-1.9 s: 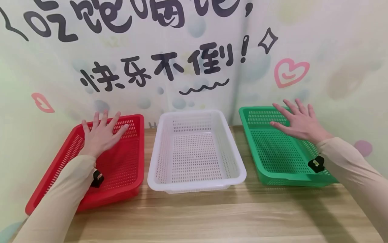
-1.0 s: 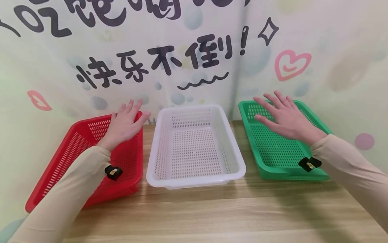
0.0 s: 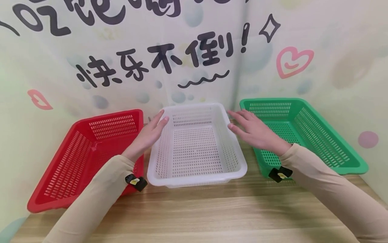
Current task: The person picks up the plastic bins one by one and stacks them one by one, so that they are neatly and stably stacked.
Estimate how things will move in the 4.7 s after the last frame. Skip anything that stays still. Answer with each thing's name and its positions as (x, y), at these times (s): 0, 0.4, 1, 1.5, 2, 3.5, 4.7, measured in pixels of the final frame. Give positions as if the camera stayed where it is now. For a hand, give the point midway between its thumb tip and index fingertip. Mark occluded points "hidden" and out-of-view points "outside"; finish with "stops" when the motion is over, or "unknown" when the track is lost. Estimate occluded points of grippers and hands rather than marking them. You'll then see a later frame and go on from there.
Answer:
white plastic basket: (195, 145) (195, 145) (195, 145) (198, 144) (200, 136) (208, 126) (235, 114)
left hand: (165, 115) (165, 119) (166, 124) (163, 125) (158, 120) (163, 112) (184, 99)
right hand: (228, 119) (221, 123) (225, 123) (230, 123) (232, 116) (247, 108) (277, 94)

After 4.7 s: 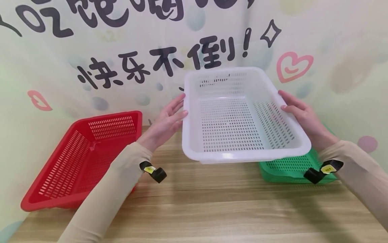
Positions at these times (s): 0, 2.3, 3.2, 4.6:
white plastic basket: (236, 117) (297, 125) (281, 140) (281, 140)
left hand: (186, 102) (254, 114) (240, 125) (214, 128)

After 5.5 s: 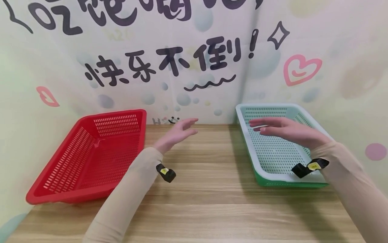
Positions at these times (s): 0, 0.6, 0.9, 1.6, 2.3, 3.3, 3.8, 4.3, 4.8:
red plastic basket: (98, 157) (98, 157) (98, 157) (98, 157) (98, 157) (98, 157) (97, 155) (98, 155) (109, 153)
left hand: (197, 125) (182, 121) (176, 118) (157, 120) (128, 129) (82, 142) (55, 155) (52, 152) (66, 151)
right hand: (255, 129) (233, 131) (223, 131) (196, 135) (166, 143) (135, 145) (136, 146) (137, 146) (148, 143)

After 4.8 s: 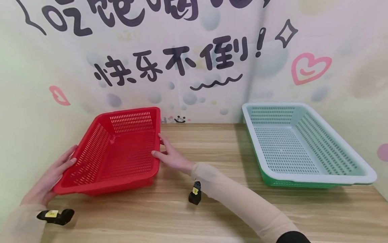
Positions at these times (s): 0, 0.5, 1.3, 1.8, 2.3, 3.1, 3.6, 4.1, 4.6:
red plastic basket: (117, 151) (125, 152) (153, 143) (163, 138) (174, 134) (196, 124) (212, 123) (225, 120) (241, 114)
left hand: (76, 149) (84, 153) (111, 142) (122, 136) (132, 131) (152, 122) (169, 119) (180, 114) (193, 109)
right hand: (154, 141) (163, 141) (190, 135) (199, 131) (212, 126) (236, 119) (254, 116) (269, 114) (289, 108)

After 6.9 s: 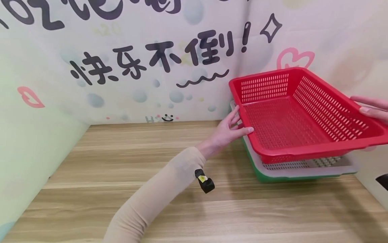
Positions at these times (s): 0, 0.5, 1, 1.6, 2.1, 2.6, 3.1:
red plastic basket: (294, 118) (292, 122) (289, 129) (283, 137) stops
left hand: (245, 115) (243, 119) (243, 122) (228, 123) (217, 124) (202, 127) (192, 131)

